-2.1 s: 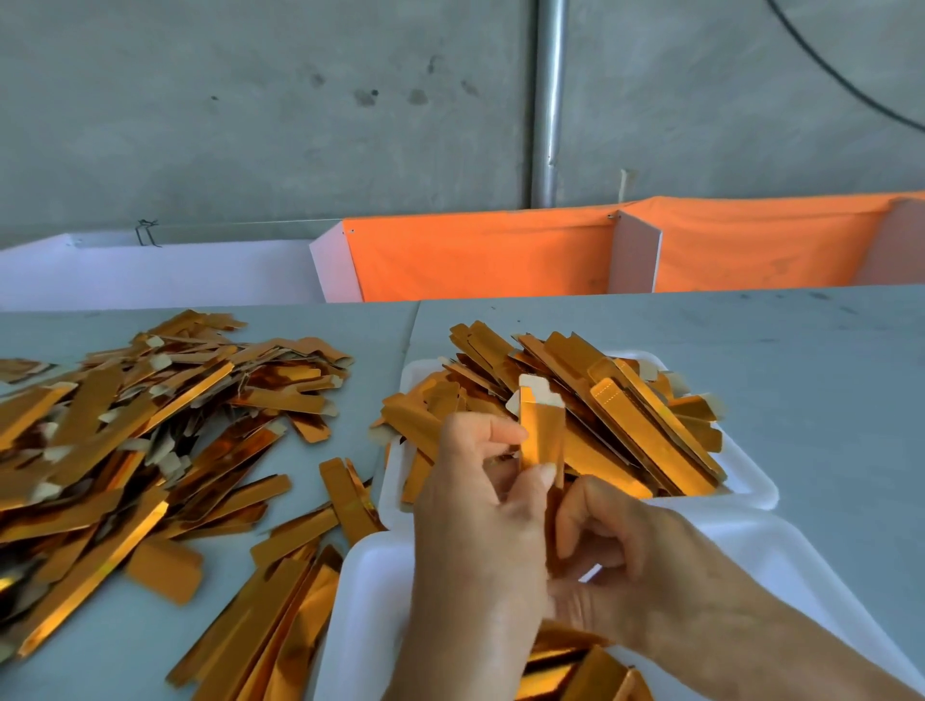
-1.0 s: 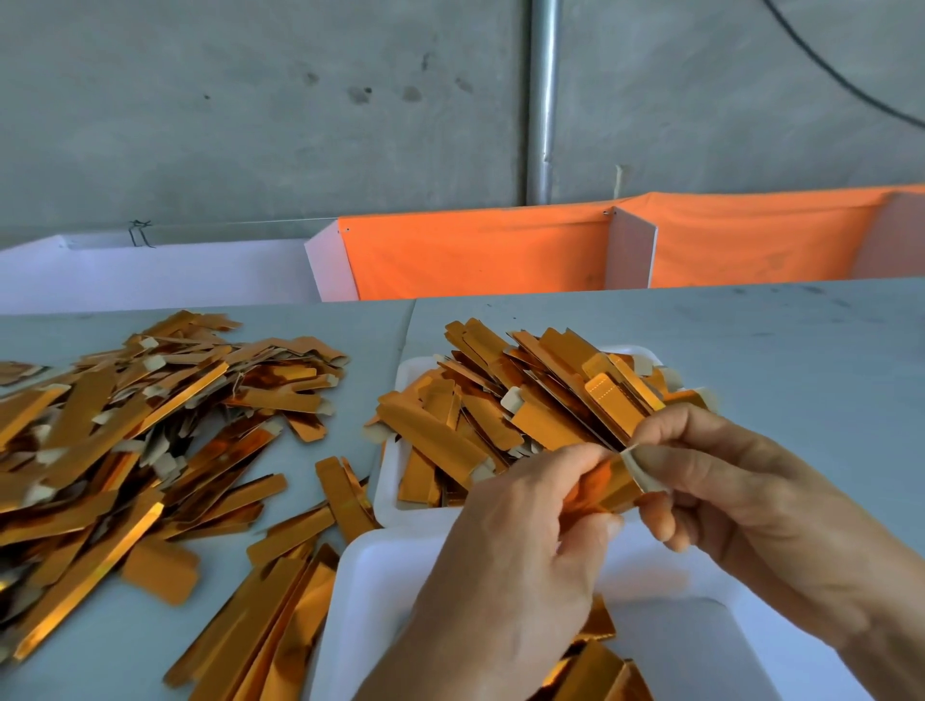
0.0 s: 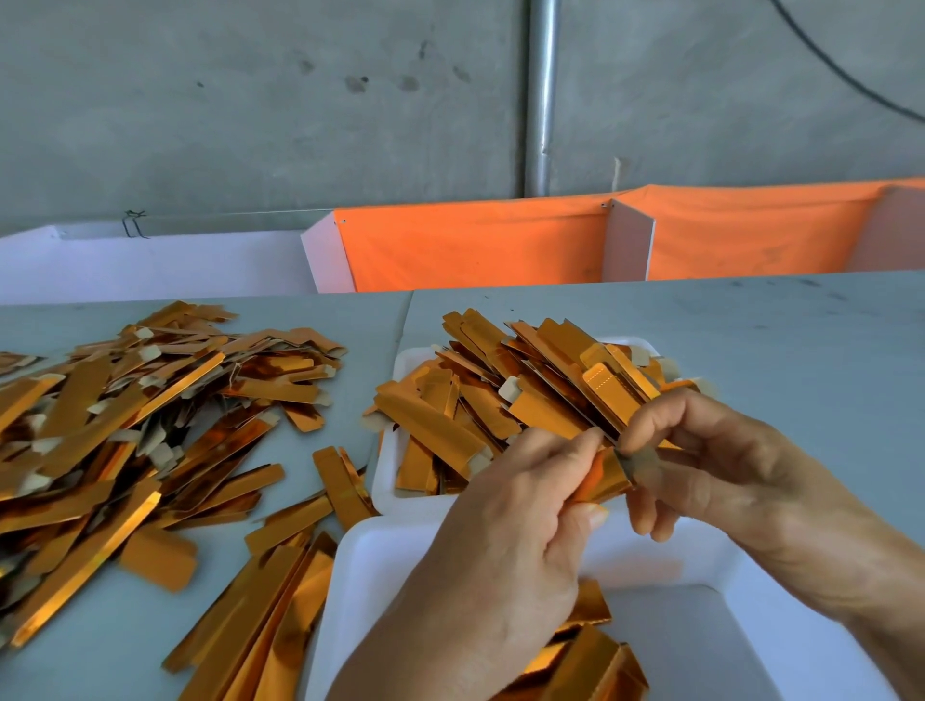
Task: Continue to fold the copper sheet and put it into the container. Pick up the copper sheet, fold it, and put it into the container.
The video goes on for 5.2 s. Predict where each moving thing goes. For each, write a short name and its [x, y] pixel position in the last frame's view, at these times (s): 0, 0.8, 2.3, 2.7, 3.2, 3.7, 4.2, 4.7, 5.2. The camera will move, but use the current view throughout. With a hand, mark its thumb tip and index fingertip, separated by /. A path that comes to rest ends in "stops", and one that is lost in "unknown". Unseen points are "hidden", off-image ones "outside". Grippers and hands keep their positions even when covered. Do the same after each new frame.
copper foil card sheet: [593, 481] [583, 487] [571, 503] [573, 509] [583, 509] [586, 506] [569, 645] stops
copper foil card sheet: [613, 397] [613, 397] [613, 397] [613, 397] [613, 397] [613, 397] [613, 397] [655, 408] [538, 410]
left hand: [616, 478]/[622, 387] [622, 498]/[634, 417] [615, 509]/[600, 469] [625, 510]/[613, 473] [634, 523]/[631, 481] [623, 507]/[620, 476] [629, 576]/[608, 526] [594, 523]/[597, 487] [517, 422]/[537, 423]
right hand: [641, 477]/[629, 463] [656, 497]/[618, 459] [601, 488]/[612, 478] [625, 495]/[607, 469] [662, 491]/[616, 475] [659, 481]/[614, 479] [622, 438]/[604, 457] [563, 485]/[551, 444] [602, 453]/[582, 440]

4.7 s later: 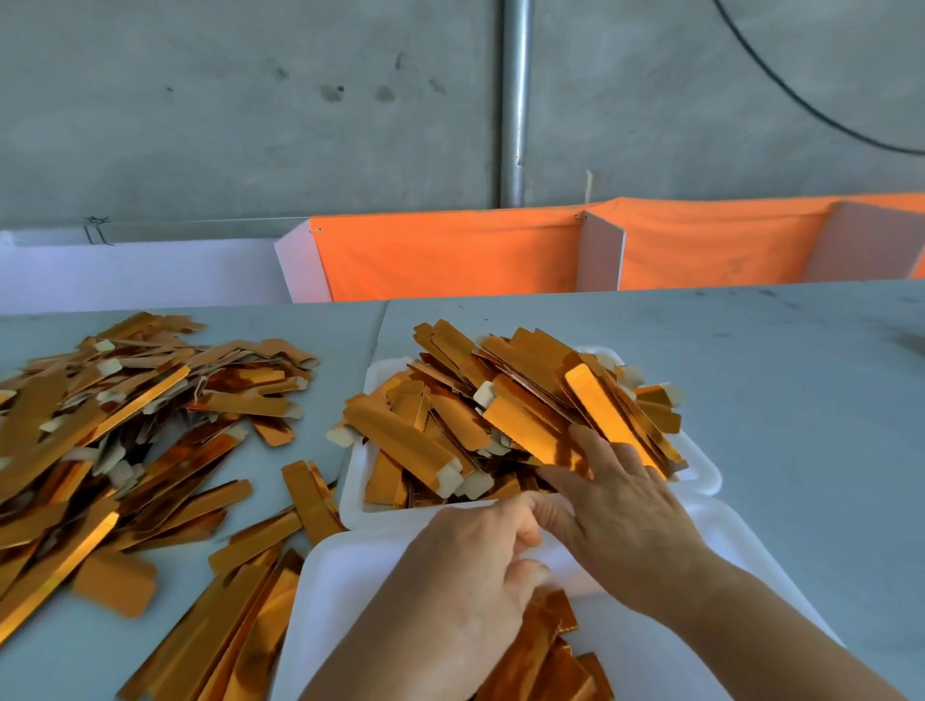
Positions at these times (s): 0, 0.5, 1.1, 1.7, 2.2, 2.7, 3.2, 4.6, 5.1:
copper foil card sheet: [610, 419] [491, 425] [501, 465] [541, 466] [551, 468] [541, 487] [536, 483] [544, 466] [545, 469]
left hand: [557, 532]/[560, 497] [481, 435]/[500, 435] [493, 449]/[518, 440] [575, 480]/[517, 375] [575, 485]/[548, 384] [563, 506]/[583, 471] [542, 463]/[530, 398] [553, 484]/[560, 401] [543, 488]/[571, 418]
right hand: [527, 495]/[519, 454] [562, 464]/[543, 451] [541, 477]/[543, 487] [580, 449]/[573, 417] [588, 448]/[578, 451] [585, 507]/[554, 499] [551, 470]/[548, 469] [599, 455]/[576, 456] [620, 459]/[587, 440]

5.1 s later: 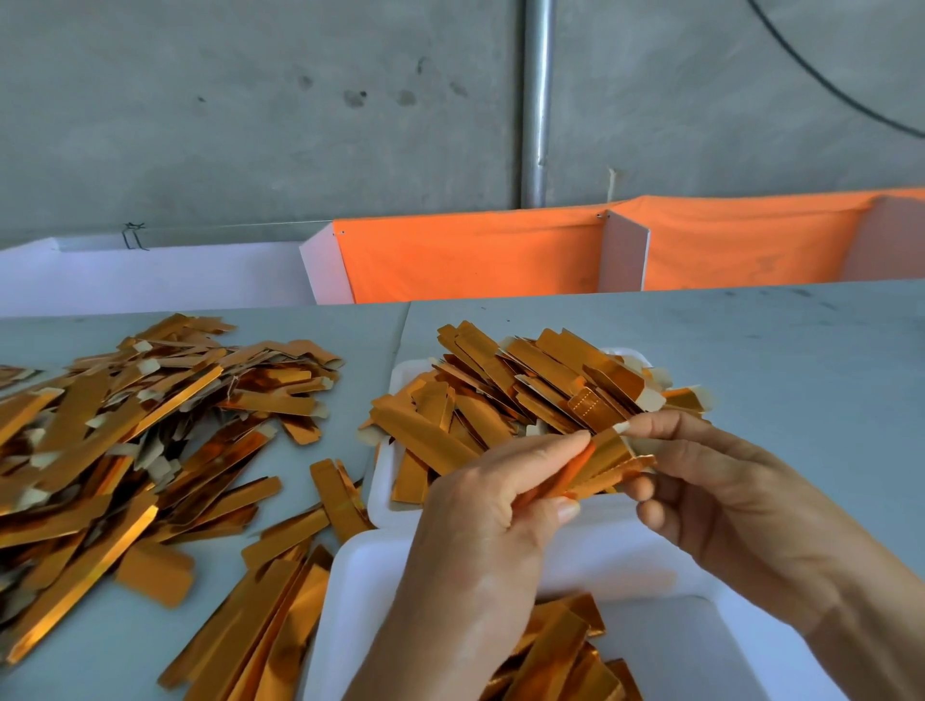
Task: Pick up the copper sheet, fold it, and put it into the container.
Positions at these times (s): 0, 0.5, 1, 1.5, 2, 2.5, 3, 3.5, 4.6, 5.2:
copper foil card sheet: [581, 471] [577, 476] [581, 492] [571, 488] [570, 495] [565, 502] [564, 501] [581, 505] [571, 487] [539, 482]
left hand: [572, 491]/[601, 420] [558, 496]/[591, 432] [561, 507]/[605, 437] [560, 497]/[603, 429] [565, 505]/[599, 468] [568, 509]/[614, 474] [566, 512]/[625, 474] [566, 520]/[635, 473] [569, 498]/[606, 371] [535, 451]/[508, 394]
right hand: [652, 463]/[617, 443] [639, 461]/[623, 454] [614, 489]/[625, 481] [616, 462]/[596, 461] [640, 502]/[612, 474] [601, 492]/[599, 481] [634, 476]/[607, 460] [655, 471]/[619, 459] [637, 436]/[568, 503] [503, 599]/[492, 491]

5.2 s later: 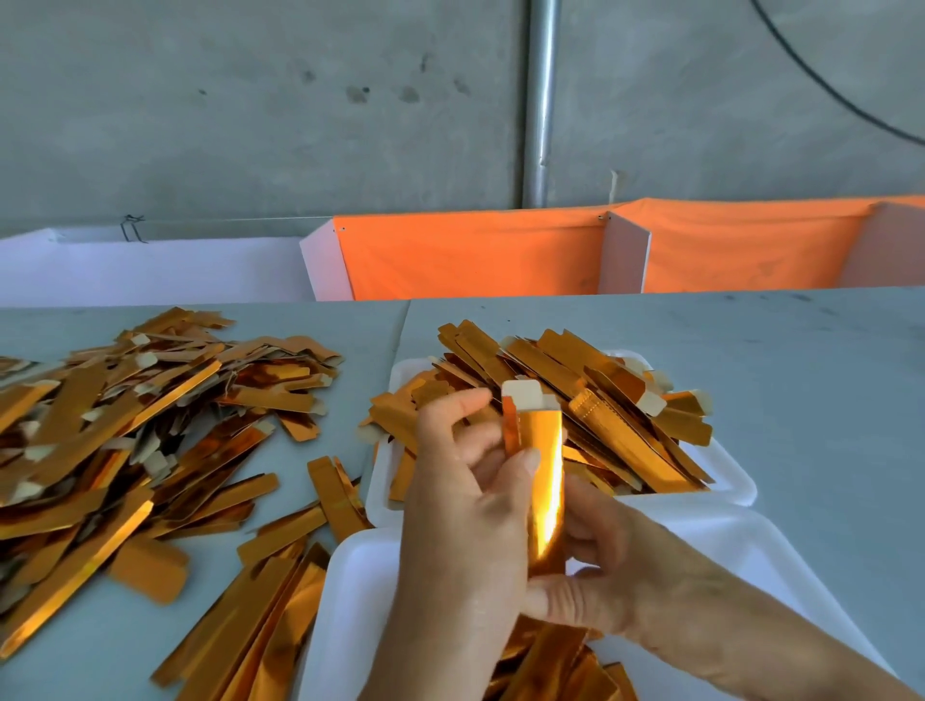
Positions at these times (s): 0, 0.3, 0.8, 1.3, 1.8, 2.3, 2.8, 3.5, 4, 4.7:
copper foil card sheet: [541, 484] [560, 483] [564, 488] [571, 492] [563, 488] [580, 496] [582, 489] [589, 497] stops
left hand: [537, 452]/[510, 395] [547, 453]/[566, 388] [550, 451]/[546, 376] [556, 468]/[554, 382] [550, 467]/[542, 381] [561, 485]/[561, 391] [598, 479]/[570, 389] [612, 505]/[585, 401] [618, 493]/[590, 405] [614, 489]/[599, 436]
right hand: [503, 602]/[492, 492] [576, 477]/[566, 470] [571, 466]/[589, 425] [559, 481]/[589, 444] [572, 484]/[575, 464] [589, 470]/[589, 486] [594, 468]/[570, 495] [594, 471]/[554, 500] [598, 488]/[578, 499] [595, 494]/[589, 495]

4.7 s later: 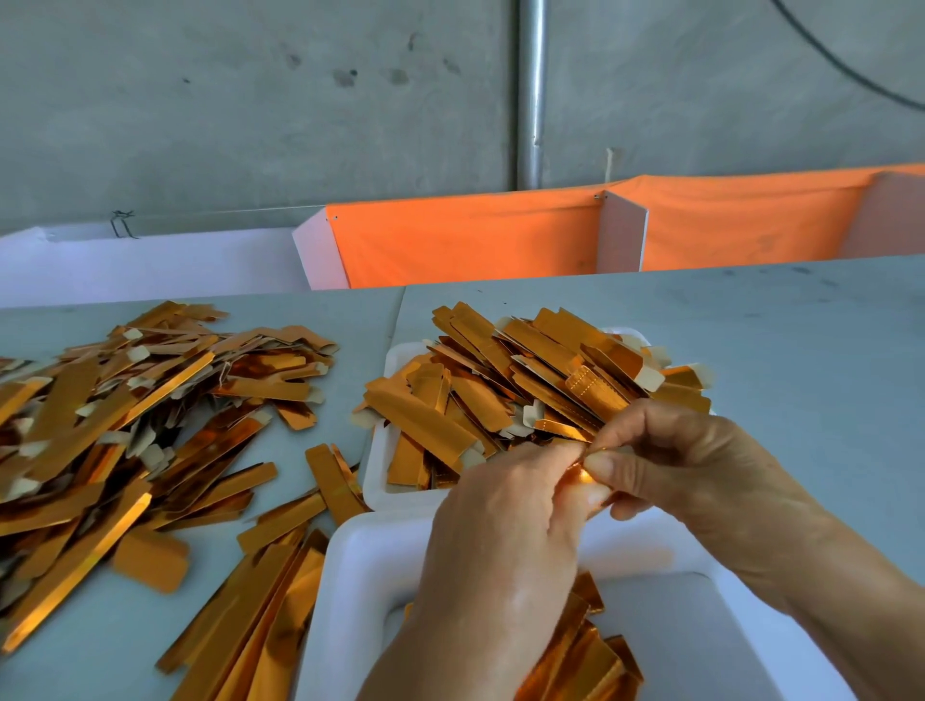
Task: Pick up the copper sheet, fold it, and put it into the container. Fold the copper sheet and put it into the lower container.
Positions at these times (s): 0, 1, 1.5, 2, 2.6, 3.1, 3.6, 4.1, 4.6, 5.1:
copper foil card sheet: [581, 474] [574, 483] [569, 485] [575, 494] [579, 497] [583, 488] [566, 498] [557, 647] stops
copper foil card sheet: hidden hidden hidden hidden hidden hidden hidden [608, 409] [615, 379] [570, 362]
copper foil card sheet: hidden hidden hidden hidden hidden hidden hidden hidden [636, 371] [619, 383]
copper foil card sheet: hidden hidden hidden hidden hidden hidden hidden hidden [652, 362] [648, 402]
left hand: [612, 462]/[596, 411] [611, 488]/[598, 413] [603, 494]/[598, 417] [605, 500]/[607, 425] [606, 497]/[605, 414] [607, 499]/[609, 422] [596, 515]/[606, 471] [591, 516]/[574, 449] [567, 489]/[565, 440] [588, 424]/[583, 413]
right hand: [592, 469]/[587, 470] [609, 480]/[619, 475] [611, 476]/[592, 467] [609, 501]/[598, 481] [604, 491]/[594, 484] [623, 463]/[601, 459] [589, 477]/[588, 487] [648, 438]/[640, 465] [689, 398]/[675, 387] [626, 482]/[583, 432]

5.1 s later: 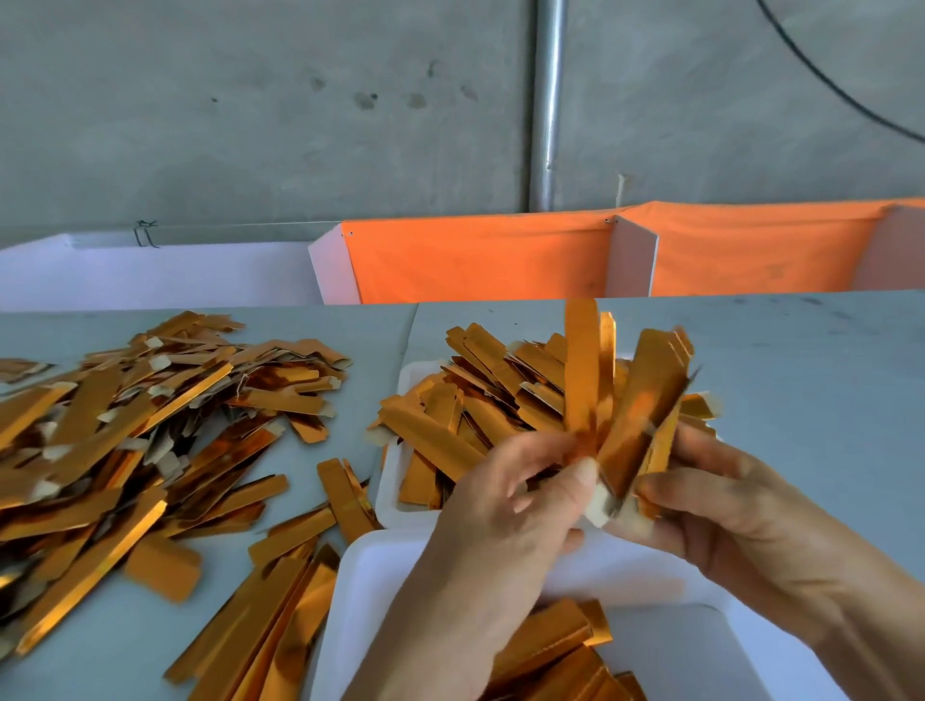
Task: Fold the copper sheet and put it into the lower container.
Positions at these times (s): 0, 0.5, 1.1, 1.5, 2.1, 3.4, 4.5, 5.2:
copper foil card sheet: [585, 390] [468, 407] [547, 440] [605, 471] [600, 506] [587, 480] [588, 497] [585, 496]
copper foil card sheet: [636, 416] [577, 645] stops
copper foil card sheet: [662, 434] [629, 411] [608, 377] stops
left hand: [604, 454]/[597, 441] [514, 454]/[520, 439] [543, 455]/[577, 450] [652, 502]/[589, 374] [666, 507]/[602, 415] [606, 500]/[611, 426] [605, 517]/[608, 443] [597, 515]/[610, 443]
right hand: [639, 511]/[596, 459] [636, 471]/[620, 470] [579, 485]/[573, 526] [594, 482]/[593, 452] [684, 463]/[655, 472] [652, 469]/[636, 456] [650, 450]/[625, 488] [658, 512]/[626, 482]

